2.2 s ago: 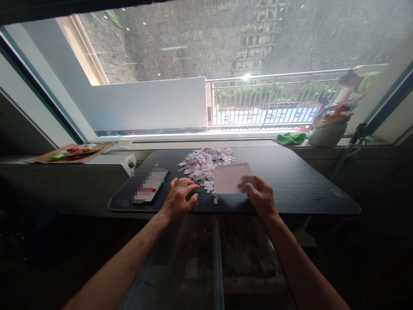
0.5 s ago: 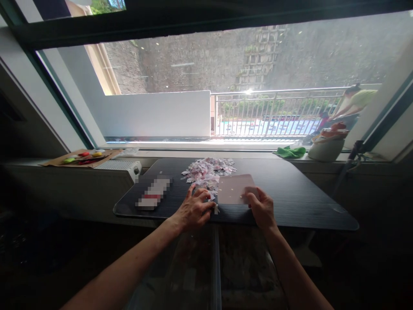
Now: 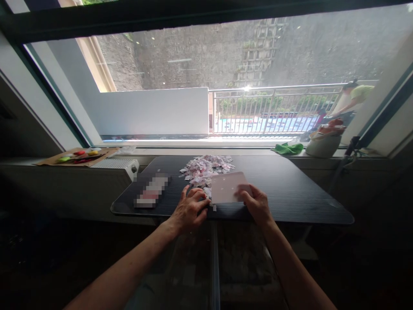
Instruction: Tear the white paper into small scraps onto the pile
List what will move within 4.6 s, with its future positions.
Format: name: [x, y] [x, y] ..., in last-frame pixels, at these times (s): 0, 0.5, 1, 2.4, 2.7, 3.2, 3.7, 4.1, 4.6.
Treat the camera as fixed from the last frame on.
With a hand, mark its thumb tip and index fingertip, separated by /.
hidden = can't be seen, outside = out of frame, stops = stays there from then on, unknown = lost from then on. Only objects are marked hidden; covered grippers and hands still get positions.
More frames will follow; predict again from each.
pale pink plastic scraper: [230, 188] [230, 190] [229, 190] [229, 198] [232, 193] [239, 192] [247, 190] [247, 197] [246, 203]
small bunch of white paper scraps: [214, 208] [212, 208] [211, 209] hidden [217, 212] [230, 210] [230, 210] [233, 214] [231, 221]
left hand: [206, 210]/[212, 204] [206, 209]/[210, 205] [197, 206]/[199, 202] [191, 195]/[192, 193] stops
right hand: [241, 191]/[236, 188] [241, 191]/[237, 191] [240, 191]/[237, 191] [241, 198]/[239, 197] [244, 195]/[242, 193] [250, 194]/[248, 193] [259, 197]/[259, 190] [259, 204]/[260, 199] [259, 210]/[260, 202]

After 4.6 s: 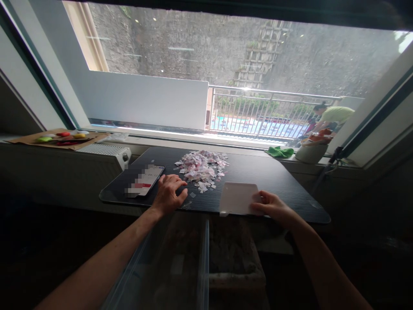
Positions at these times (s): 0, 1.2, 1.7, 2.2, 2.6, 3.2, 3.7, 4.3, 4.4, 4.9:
pale pink plastic scraper: [239, 199] [207, 191] [206, 189] [206, 199] [225, 177] [225, 182] [227, 181] [231, 182] stops
left hand: [186, 189]/[187, 188] [181, 184]/[185, 183] [182, 184]/[185, 184] [181, 184]/[184, 183] [185, 189]/[186, 186] [180, 187]/[183, 182] [193, 189]/[199, 187] [201, 192]/[206, 187] [204, 193]/[210, 190] [201, 199]/[205, 198]
right hand: [251, 206]/[251, 199] [217, 198]/[219, 193] [215, 196]/[217, 191] [221, 207]/[220, 200] [236, 184]/[235, 179] [234, 187]/[234, 181] [236, 186]/[236, 181] [242, 186]/[241, 180] stops

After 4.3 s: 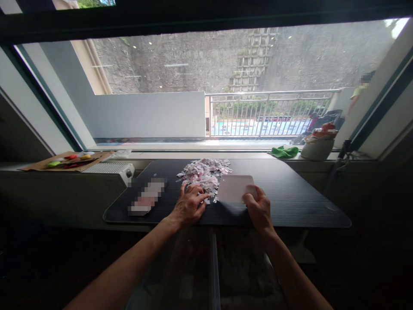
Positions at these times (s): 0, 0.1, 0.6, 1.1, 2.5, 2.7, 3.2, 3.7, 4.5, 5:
pale pink plastic scraper: [236, 189] [237, 190] [238, 188] [232, 189] [226, 192] [226, 192] [217, 198] [218, 201] [218, 197] [237, 190]
left hand: [205, 203]/[210, 198] [208, 205]/[214, 200] [206, 211]/[210, 209] [202, 210]/[208, 205] [201, 211]/[203, 211] [196, 203]/[199, 202] [192, 199]/[197, 198] [192, 199]/[197, 198] [192, 198]/[196, 197] [209, 216]/[212, 203]
right hand: [247, 193]/[246, 187] [248, 193]/[247, 187] [250, 193]/[249, 187] [242, 193]/[241, 188] [236, 197]/[233, 189] [238, 198]/[235, 191] [230, 202]/[228, 197] [231, 204]/[228, 198] [233, 201]/[231, 196] [248, 195]/[246, 191]

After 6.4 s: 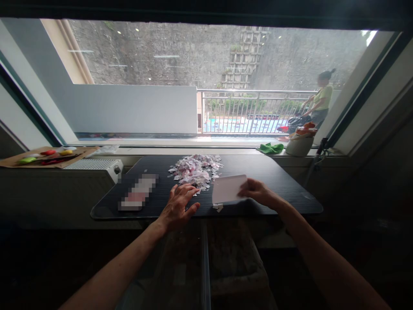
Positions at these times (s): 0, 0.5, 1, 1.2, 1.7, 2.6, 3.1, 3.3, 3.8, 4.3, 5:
pale pink plastic scraper: [229, 189] [230, 192] [233, 197] [233, 196] [230, 186] [216, 182] [216, 185] stops
left hand: [197, 204]/[200, 191] [197, 204]/[199, 191] [197, 204]/[200, 189] [197, 204]/[199, 189] [194, 200]/[197, 188] [190, 200]/[195, 193] [191, 200]/[194, 196] [190, 200]/[193, 195] [188, 199]/[191, 196] [188, 200]/[192, 197] [191, 203]/[197, 199]
right hand: [238, 193]/[238, 187] [239, 197]/[241, 192] [242, 202]/[243, 198] [244, 201]/[245, 197] [239, 193]/[241, 189] [225, 187]/[225, 185] [224, 189]/[225, 187] stops

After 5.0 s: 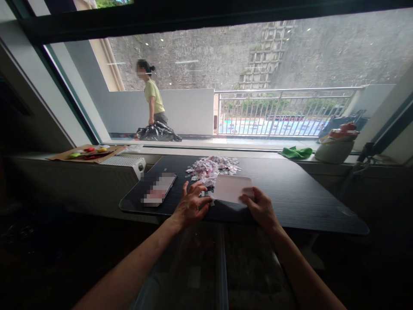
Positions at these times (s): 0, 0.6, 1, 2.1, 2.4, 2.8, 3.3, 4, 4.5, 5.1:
pale pink plastic scraper: [232, 189] [231, 190] [228, 189] [228, 189] [228, 191] [235, 192] [235, 190] [248, 197] [250, 202] [242, 193]
small bunch of white paper scraps: hidden hidden hidden [211, 201] [212, 201] [216, 203] [221, 206] [233, 213] [234, 218] hidden
right hand: [242, 195]/[243, 193] [241, 195]/[241, 193] [238, 195]/[238, 192] [238, 197]/[238, 195] [239, 197]/[238, 194] [248, 197]/[247, 195] [249, 196]/[247, 195] [260, 204]/[260, 197] [262, 209]/[261, 200] [253, 202]/[252, 193]

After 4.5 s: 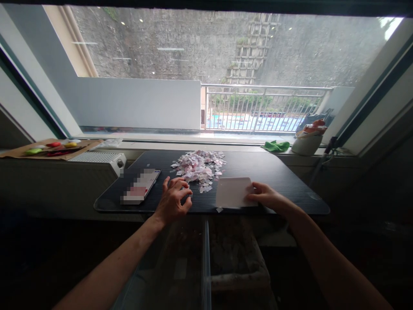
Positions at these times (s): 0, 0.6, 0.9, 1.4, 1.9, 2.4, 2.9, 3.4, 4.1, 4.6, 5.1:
pale pink plastic scraper: [234, 193] [227, 185] [210, 183] [206, 185] [202, 190] [202, 194] [197, 195] [228, 175] [227, 178] [231, 180] [235, 183]
left hand: [189, 198]/[193, 196] [182, 191]/[188, 187] [174, 185]/[180, 180] [174, 191]/[181, 185] [171, 190]/[179, 183] [170, 189]/[177, 182] [170, 188]/[177, 182] [180, 194]/[184, 190] [181, 193]/[184, 194] [187, 204]/[189, 192] [187, 203]/[188, 191]
right hand: [245, 199]/[244, 191] [236, 193]/[236, 185] [218, 189]/[220, 184] [214, 190]/[216, 185] [211, 195]/[211, 188] [211, 198]/[211, 192] [207, 199]/[207, 193] [235, 182]/[237, 177] [237, 184]/[238, 180] [243, 185]/[241, 181] [247, 185]/[244, 180]

